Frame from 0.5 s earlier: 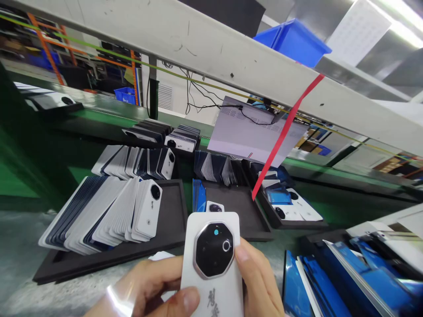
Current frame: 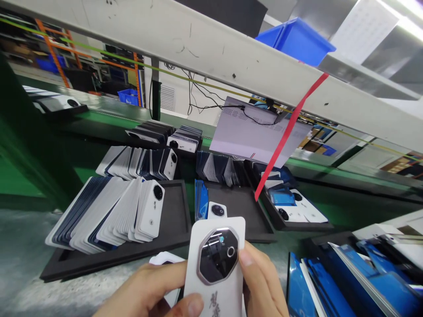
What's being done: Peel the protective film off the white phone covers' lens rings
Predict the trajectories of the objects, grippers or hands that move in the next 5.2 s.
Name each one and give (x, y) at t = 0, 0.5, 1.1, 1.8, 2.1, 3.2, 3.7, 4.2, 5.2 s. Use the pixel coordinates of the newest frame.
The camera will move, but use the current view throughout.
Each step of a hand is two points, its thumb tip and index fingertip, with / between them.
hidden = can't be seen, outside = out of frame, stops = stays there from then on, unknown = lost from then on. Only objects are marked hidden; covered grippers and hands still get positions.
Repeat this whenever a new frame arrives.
white phone back cover: hidden (208, 274) (204, 262) (211, 266) (210, 265) (210, 264) (209, 262) (269, 300) (251, 308)
clear protective film: hidden hidden (215, 259) (216, 239) (217, 238) (215, 236) (214, 233) hidden hidden
stack of white phone covers: hidden (239, 284) (239, 284) (239, 284) (239, 284) (239, 284) (239, 284) (239, 284) (255, 302)

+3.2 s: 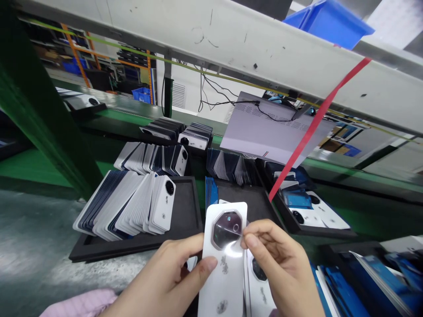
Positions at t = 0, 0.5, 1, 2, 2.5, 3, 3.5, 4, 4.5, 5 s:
white phone back cover: (224, 263) (223, 261) (284, 307) (263, 311) (262, 311) (267, 312) (274, 290) (260, 282) (259, 291) (256, 302)
stack of white phone covers: (258, 287) (258, 287) (258, 287) (268, 307) (266, 306) (269, 312) (275, 296) (266, 277) (268, 284) (271, 301)
white phone back cover: (228, 208) (228, 208) (228, 208) (228, 208) (228, 208) (228, 208) (239, 237) hidden hidden hidden
left hand: (221, 258)/(234, 263) (232, 262)/(237, 280) (225, 281)/(233, 265) outside/(245, 288) outside/(250, 287) (251, 301)/(248, 279) (234, 253)/(236, 262) (254, 297)/(254, 281) (232, 287)/(238, 263) (259, 300)/(258, 283)
right hand: (242, 227)/(243, 238) (237, 227)/(240, 235) (285, 271)/(292, 293) (271, 282)/(261, 280) (261, 302)/(263, 294) (266, 291)/(265, 283) (272, 269)/(263, 268) (266, 270)/(265, 250) (246, 290)/(257, 263) (259, 291)/(248, 264)

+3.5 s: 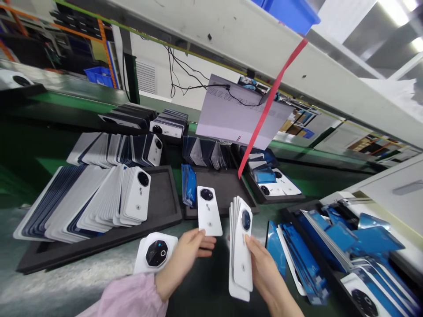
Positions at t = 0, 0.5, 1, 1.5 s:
white phone back cover: (243, 247) (232, 244) (230, 251) (228, 259)
stack of white phone covers: (239, 250) (232, 238) (233, 243) (232, 254)
left hand: (211, 227)/(213, 234) (226, 257)/(227, 245) (209, 254)/(214, 234) (229, 257)/(230, 246)
right hand: (241, 232)/(235, 234) (236, 234)/(237, 220) (220, 253)/(229, 230) (229, 251)/(222, 233)

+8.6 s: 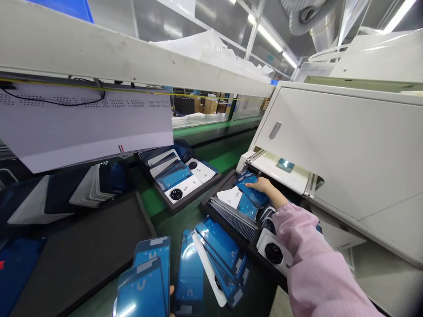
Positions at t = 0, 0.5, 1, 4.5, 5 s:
stack of blue-filmed phone covers: hidden hidden (117, 295) hidden outside
bunch of blue and white covers: (243, 192) (236, 192) (248, 181) hidden hidden
right hand: (249, 180)/(251, 178) (236, 189)/(236, 188) (246, 185)/(247, 181) unknown

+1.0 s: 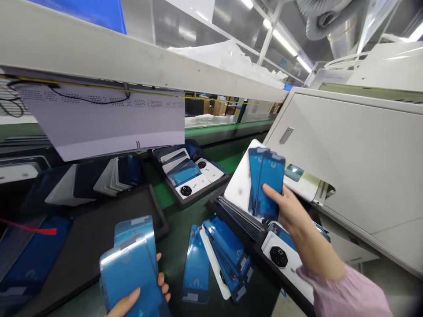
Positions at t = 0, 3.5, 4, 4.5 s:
stack of blue-filmed phone covers: (133, 273) hidden outside outside
bunch of mostly white covers: hidden hidden (120, 292) (125, 304)

